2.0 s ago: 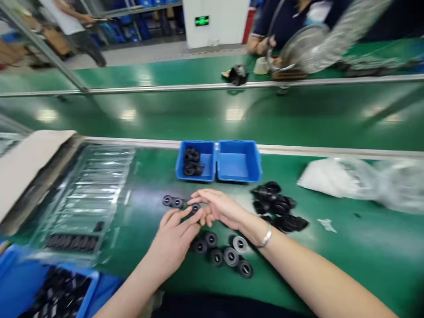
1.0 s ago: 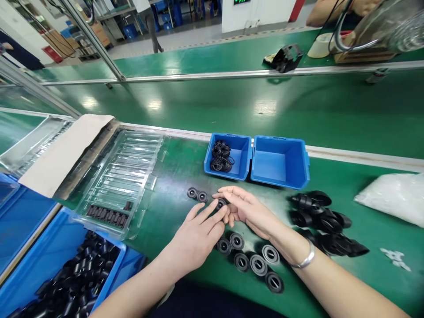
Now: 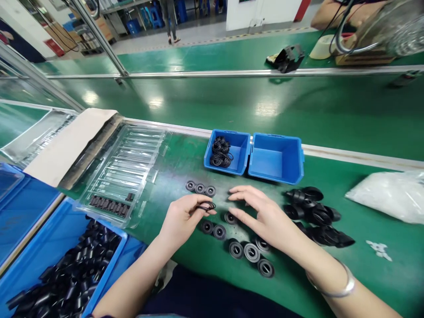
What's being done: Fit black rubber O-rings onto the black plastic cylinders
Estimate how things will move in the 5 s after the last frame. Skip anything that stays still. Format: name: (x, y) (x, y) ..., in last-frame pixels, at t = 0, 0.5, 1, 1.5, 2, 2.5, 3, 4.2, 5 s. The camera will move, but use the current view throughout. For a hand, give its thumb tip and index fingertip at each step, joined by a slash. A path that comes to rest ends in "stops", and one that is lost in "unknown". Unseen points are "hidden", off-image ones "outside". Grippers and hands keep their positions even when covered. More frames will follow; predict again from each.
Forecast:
bunch of black rubber O-rings: (207, 206) (219, 214) (213, 226) hidden hidden hidden hidden hidden hidden
left hand: (205, 206)/(214, 202) (213, 212)/(226, 207) (209, 225)/(220, 221) (222, 243)/(230, 237) (222, 244)/(230, 236) (225, 243)/(231, 235) stops
right hand: (232, 212)/(228, 203) (232, 208)/(236, 214) (231, 214)/(238, 221) (232, 213)/(239, 220) (229, 213)/(234, 215) (230, 207)/(229, 208) (239, 212)/(228, 206) (239, 203)/(230, 204) (239, 203)/(231, 201)

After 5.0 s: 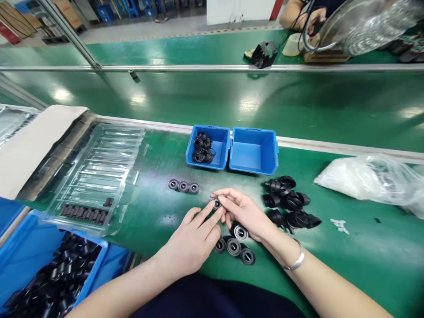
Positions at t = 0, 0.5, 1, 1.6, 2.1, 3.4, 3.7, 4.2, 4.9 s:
black plastic cylinder: (217, 205) (205, 190) stops
black plastic cylinder: (240, 232) (240, 232) (240, 232) (240, 232) (231, 211) (229, 205) stops
left hand: (211, 235)/(218, 227) (192, 215)/(203, 210) (188, 215)/(197, 209) (187, 216)/(196, 211) (198, 212)/(205, 210) (219, 225)/(227, 221) (219, 228)/(226, 222) (220, 231)/(225, 222) (220, 234)/(226, 228)
right hand: (220, 196)/(214, 195) (223, 198)/(217, 190) (202, 210)/(195, 191) (217, 204)/(207, 185) (229, 216)/(223, 206) (232, 199)/(237, 207) (231, 199)/(231, 201) (229, 196)/(225, 198) (232, 198)/(222, 195)

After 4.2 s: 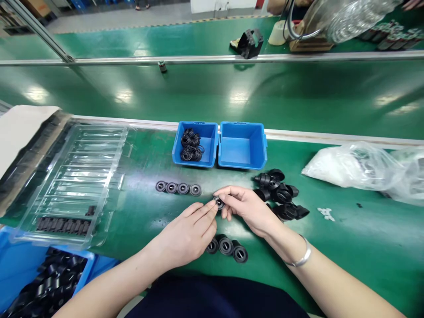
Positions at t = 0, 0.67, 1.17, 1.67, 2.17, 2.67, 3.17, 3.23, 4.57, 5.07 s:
black plastic cylinder: (219, 203) (219, 202) (220, 201) (219, 201) (207, 190) stops
black plastic cylinder: (186, 219) (186, 219) (186, 219) (186, 219) (186, 219) (186, 219) (186, 219) (186, 219) (186, 219) (176, 217)
black plastic cylinder: hidden hidden hidden hidden hidden (193, 225) (208, 217) (212, 213) (212, 208) (212, 208)
bunch of black rubber O-rings: hidden hidden hidden hidden hidden (160, 226) (156, 223) (155, 223) (131, 235) (134, 243)
left hand: (211, 231)/(216, 221) (211, 234)/(217, 226) (212, 232)/(218, 225) (212, 232)/(219, 222) (193, 218)/(202, 211) (161, 222)/(172, 217) (156, 222)/(163, 217) (155, 221)/(162, 217) (133, 234)/(141, 225) (131, 242)/(139, 232)
right hand: (218, 195)/(215, 196) (221, 196)/(212, 194) (220, 197)/(212, 196) (221, 195)/(213, 195) (216, 186)/(211, 182) (202, 252)/(184, 237) (218, 229)/(200, 222) (216, 232)/(201, 221) (151, 221)/(158, 226) (154, 222)/(163, 227)

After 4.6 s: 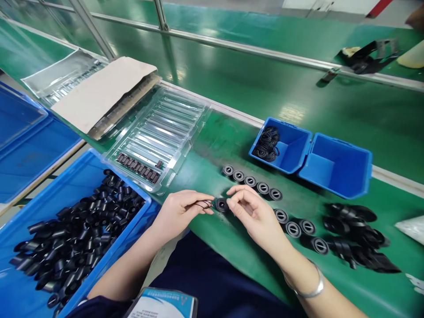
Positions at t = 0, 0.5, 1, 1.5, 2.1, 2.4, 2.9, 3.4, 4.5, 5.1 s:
black plastic cylinder: (221, 204) (221, 206) (222, 206) (224, 211) (225, 213) (228, 213) (229, 211) (229, 211) (221, 179) (222, 179)
black plastic cylinder: (280, 216) (280, 216) (280, 216) (280, 216) (280, 216) (280, 216) (280, 216) (280, 216) (281, 220) (243, 215)
bunch of black rubber O-rings: (203, 204) (203, 212) hidden hidden hidden hidden hidden hidden (222, 206) (230, 218)
left hand: (205, 204)/(215, 200) (199, 209)/(210, 204) (208, 224)/(220, 219) (211, 227)/(223, 223) (215, 229)/(225, 227) (220, 231)/(230, 231) (221, 233)/(228, 233) (222, 233)/(230, 232) (216, 203)/(225, 202) (232, 215)/(241, 213)
right hand: (228, 201)/(231, 208) (225, 202)/(231, 211) (226, 200)/(231, 209) (221, 198)/(225, 200) (236, 207)/(225, 200) (238, 204)/(225, 200) (238, 200)/(225, 201) (236, 201)/(229, 202) (278, 231)/(280, 213) (247, 220)/(244, 223)

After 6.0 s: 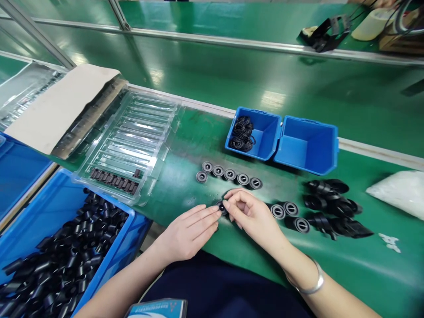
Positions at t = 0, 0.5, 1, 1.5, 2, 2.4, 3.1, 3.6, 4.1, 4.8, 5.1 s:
black plastic cylinder: (223, 208) (224, 210) (225, 210) (227, 210) (229, 208) (220, 197) (213, 181) stops
black plastic cylinder: (277, 211) (277, 211) (277, 211) (277, 211) (277, 211) (277, 211) (268, 210) (233, 211) stops
bunch of black rubber O-rings: hidden hidden hidden hidden hidden hidden (197, 210) (220, 221) (208, 219) hidden hidden
left hand: (209, 231)/(220, 225) (209, 231)/(220, 227) (212, 233)/(223, 228) (215, 235)/(223, 232) (216, 235)/(227, 231) (212, 224)/(219, 219) (198, 207)/(204, 205) (224, 218)/(234, 213) (206, 216)/(216, 211) (217, 233)/(227, 228) (218, 234)/(228, 228)
right hand: (225, 201)/(231, 211) (216, 201)/(221, 203) (232, 208)/(222, 199) (229, 202)/(218, 201) (234, 199)/(220, 199) (237, 208)/(230, 196) (264, 226)/(260, 212) (237, 222)/(235, 226) (235, 205)/(240, 217) (233, 204)/(235, 209) (227, 202)/(228, 204)

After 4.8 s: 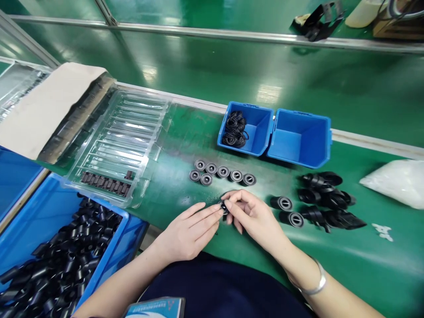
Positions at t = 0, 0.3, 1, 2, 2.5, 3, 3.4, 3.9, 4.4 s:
black plastic cylinder: (225, 208) (225, 210) (226, 207) (226, 205) (227, 205) (220, 184) (221, 182) (221, 182) hidden
black plastic cylinder: (285, 204) (285, 204) (285, 204) (285, 204) (285, 204) (285, 204) (281, 205) (247, 209) hidden
left hand: (210, 232)/(221, 225) (211, 232)/(221, 226) (213, 231)/(225, 224) (217, 234)/(228, 228) (216, 234)/(224, 228) (214, 210)/(218, 206) (205, 207)/(214, 205) (209, 208)/(217, 206) (229, 200)/(228, 200)
right hand: (226, 202)/(229, 206) (219, 200)/(222, 201) (234, 209)/(223, 198) (231, 197)/(219, 197) (230, 200)/(221, 197) (254, 218)/(247, 205) (272, 219)/(276, 199) (259, 220)/(256, 202) (241, 197)/(237, 176)

